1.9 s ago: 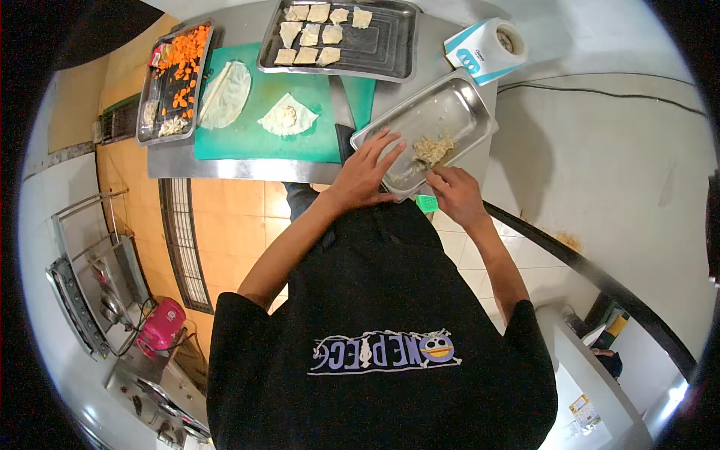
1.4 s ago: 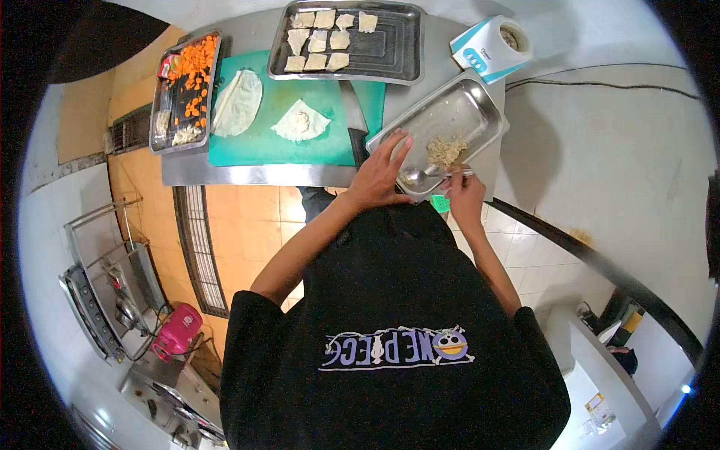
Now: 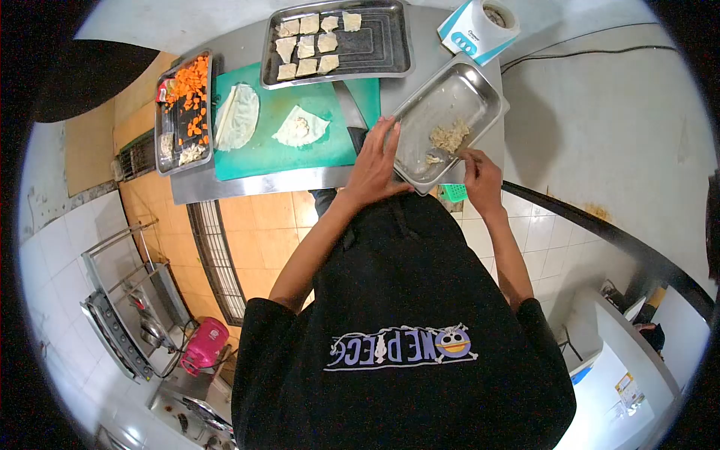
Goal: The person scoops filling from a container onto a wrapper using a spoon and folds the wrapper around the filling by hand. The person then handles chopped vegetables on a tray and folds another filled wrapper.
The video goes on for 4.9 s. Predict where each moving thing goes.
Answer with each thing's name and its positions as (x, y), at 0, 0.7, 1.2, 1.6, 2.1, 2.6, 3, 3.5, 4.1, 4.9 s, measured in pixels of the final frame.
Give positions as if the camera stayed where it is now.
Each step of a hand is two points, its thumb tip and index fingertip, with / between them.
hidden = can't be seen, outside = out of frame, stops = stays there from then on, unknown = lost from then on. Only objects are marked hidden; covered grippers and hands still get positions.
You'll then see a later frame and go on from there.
metal spoon: (449, 157) (438, 167) (434, 173) (428, 156) (433, 175) (420, 164) (342, 143) (319, 140) (319, 135) (319, 128)
deep steel filling container: (447, 123) (445, 123) (447, 123) (438, 135) (441, 130) (438, 123) stops
left hand: (413, 187)/(399, 123) (413, 188)/(398, 124) (407, 182)/(396, 127) (390, 169)/(387, 154) (388, 167)/(385, 156) (367, 161)/(362, 142) (314, 159)/(291, 135) (299, 149)/(288, 131) (296, 136)/(291, 124) (292, 126)/(290, 120)
right hand: (465, 154)/(462, 152) (463, 158)/(457, 160) (451, 177)/(449, 175) (448, 157)/(441, 156) (453, 181)/(448, 178) (450, 165)/(439, 165) (368, 138)/(360, 138) (343, 137)/(339, 137) (344, 133)/(341, 134) (341, 125)/(339, 125)

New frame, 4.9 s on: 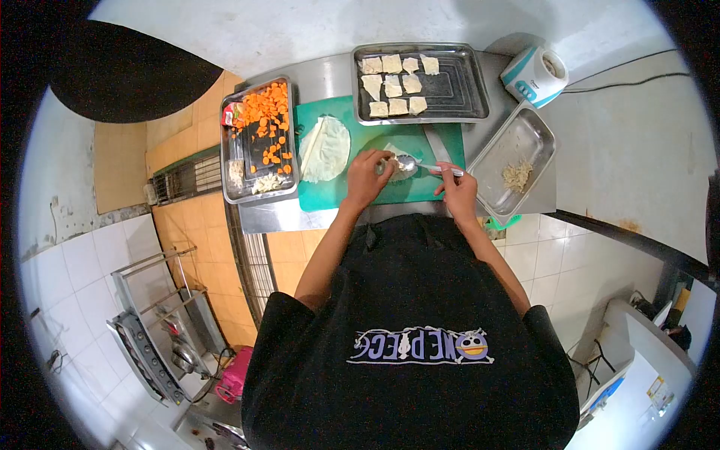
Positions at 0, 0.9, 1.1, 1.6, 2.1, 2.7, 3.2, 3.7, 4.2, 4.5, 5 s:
metal spoon: (424, 166) (428, 166) (445, 169) (517, 189) (526, 196) (509, 201) (507, 193) stops
left hand: (393, 163)/(390, 156) (387, 162)/(389, 157) (382, 165)/(387, 158) (389, 170)/(390, 163) (408, 185)/(400, 157) (406, 187)/(394, 161) (402, 186)/(390, 160) (400, 184)/(390, 155) (375, 182)/(371, 158) (375, 181)/(375, 162) (378, 181)/(379, 172)
right hand: (442, 165)/(436, 164) (447, 165)/(439, 164) (467, 172)/(458, 170) (532, 202)/(525, 197) (531, 219)/(530, 208) (522, 219)/(520, 210) (515, 209)/(520, 197) (443, 192)/(441, 176) (391, 193)/(389, 161) unknown

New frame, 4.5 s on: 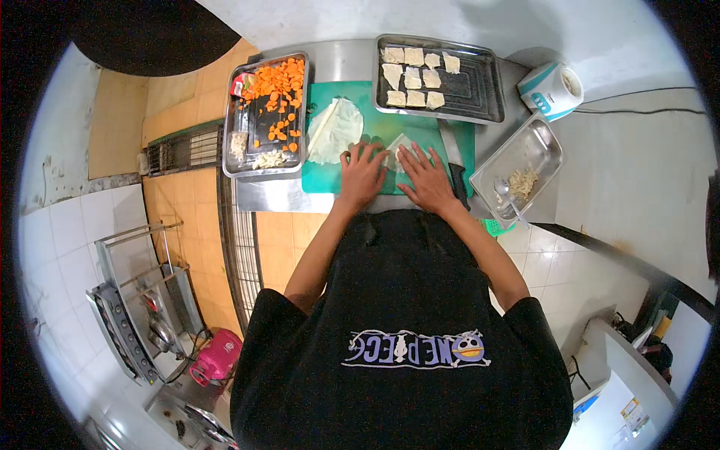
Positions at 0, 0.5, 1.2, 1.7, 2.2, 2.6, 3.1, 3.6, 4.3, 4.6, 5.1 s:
left hand: (383, 170)/(387, 150) (387, 170)/(390, 161) (396, 175)/(396, 169) (398, 171)/(397, 163) (398, 167)/(395, 160) (398, 174)/(396, 168) (395, 171)/(395, 163) (399, 171)/(397, 163) (400, 169)/(398, 157) stops

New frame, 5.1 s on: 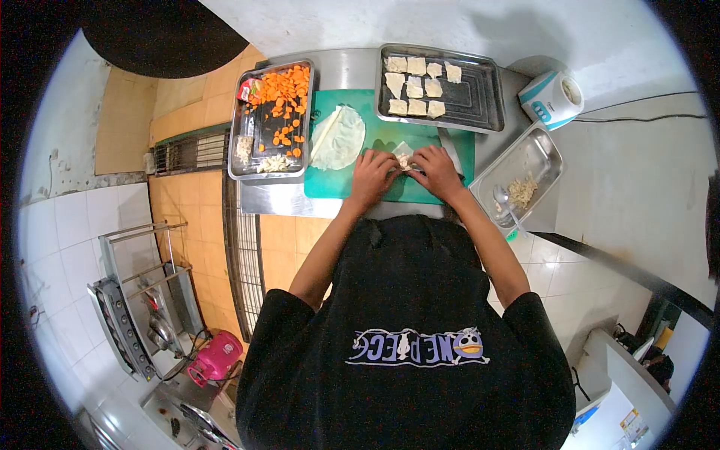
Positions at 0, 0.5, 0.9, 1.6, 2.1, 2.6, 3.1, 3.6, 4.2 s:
left hand: (399, 171)/(395, 164) (397, 170)/(397, 158) (400, 169)/(396, 157) (396, 164)/(392, 159) (396, 166)/(393, 157) (400, 192)/(407, 166) (403, 195)/(403, 161) stops
right hand: (409, 174)/(410, 161) (407, 171)/(409, 154) (407, 169)/(408, 151) (405, 165)/(410, 151) (405, 163)/(410, 151) (406, 161)/(410, 149) (415, 155)/(415, 144) (404, 192)/(407, 158) (432, 172)/(432, 156)

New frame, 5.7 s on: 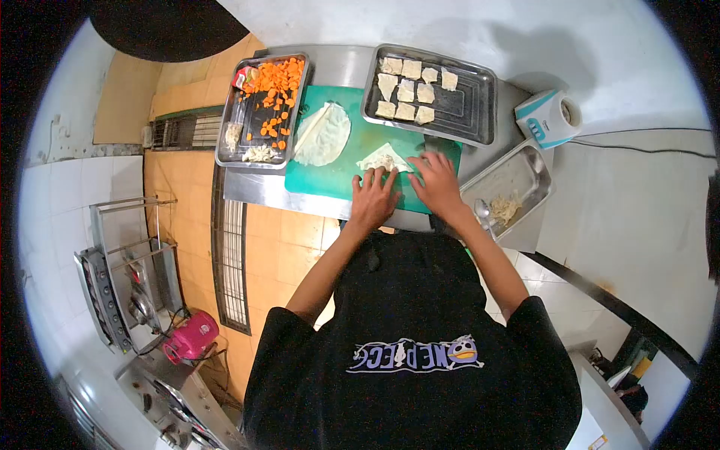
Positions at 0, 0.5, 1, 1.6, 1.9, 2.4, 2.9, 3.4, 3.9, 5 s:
thin white wrapper with filling: (385, 160) (394, 159) (401, 166) (403, 167) (402, 165) (401, 163) (400, 164) (401, 167) (402, 166) (388, 168)
black-handled kitchen knife: hidden (446, 150) (434, 151) (434, 188) (437, 193) (434, 195) (429, 194) (424, 198) (426, 205) (429, 188)
left hand: (396, 194)/(394, 169) (389, 184)/(396, 166) (394, 179)/(401, 168) (405, 171)/(402, 162) (408, 172)/(403, 160) (399, 169)/(400, 157) (399, 169)/(400, 155) (401, 161)/(399, 153) (403, 164)/(408, 155) (408, 167)/(419, 169)
right hand: (410, 182)/(406, 167) (422, 195)/(423, 172) (422, 195)/(435, 172) (422, 226)/(430, 210) (421, 227)/(429, 209) (415, 226)/(421, 208) (415, 226)/(421, 209) (413, 225)/(417, 208) (414, 231)/(419, 214) (404, 206)/(411, 188)

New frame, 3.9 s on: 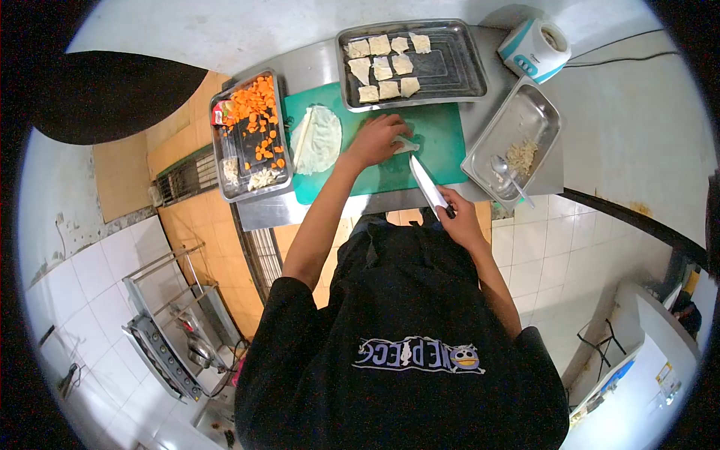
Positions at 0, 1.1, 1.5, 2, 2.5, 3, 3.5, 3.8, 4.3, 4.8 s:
thin white wrapper with filling: (404, 145) (391, 151) (392, 152) (394, 152) (390, 153) (391, 149) (392, 143) (393, 140) (387, 140) (383, 139)
black-handled kitchen knife: (431, 190) (414, 168) (414, 172) (413, 173) (414, 174) (417, 180) (436, 193) (433, 187) (417, 174) (403, 165)
left hand: (404, 143)/(406, 132) (411, 143)/(422, 141) (410, 146)/(421, 143) (413, 143)/(411, 138) (414, 143)/(411, 140) (408, 145)/(417, 140) (402, 152)/(403, 147) (399, 155)/(397, 149) (389, 154)/(387, 147) (385, 154)/(383, 151)
right hand: (436, 206)/(436, 188) (418, 184)/(420, 163) (419, 184)/(419, 164) (418, 184)/(419, 164) (420, 191)/(420, 167) (424, 196)/(422, 170) (448, 218)/(446, 193) (444, 210)/(443, 184) (424, 190)/(424, 169) (400, 188)/(407, 164)

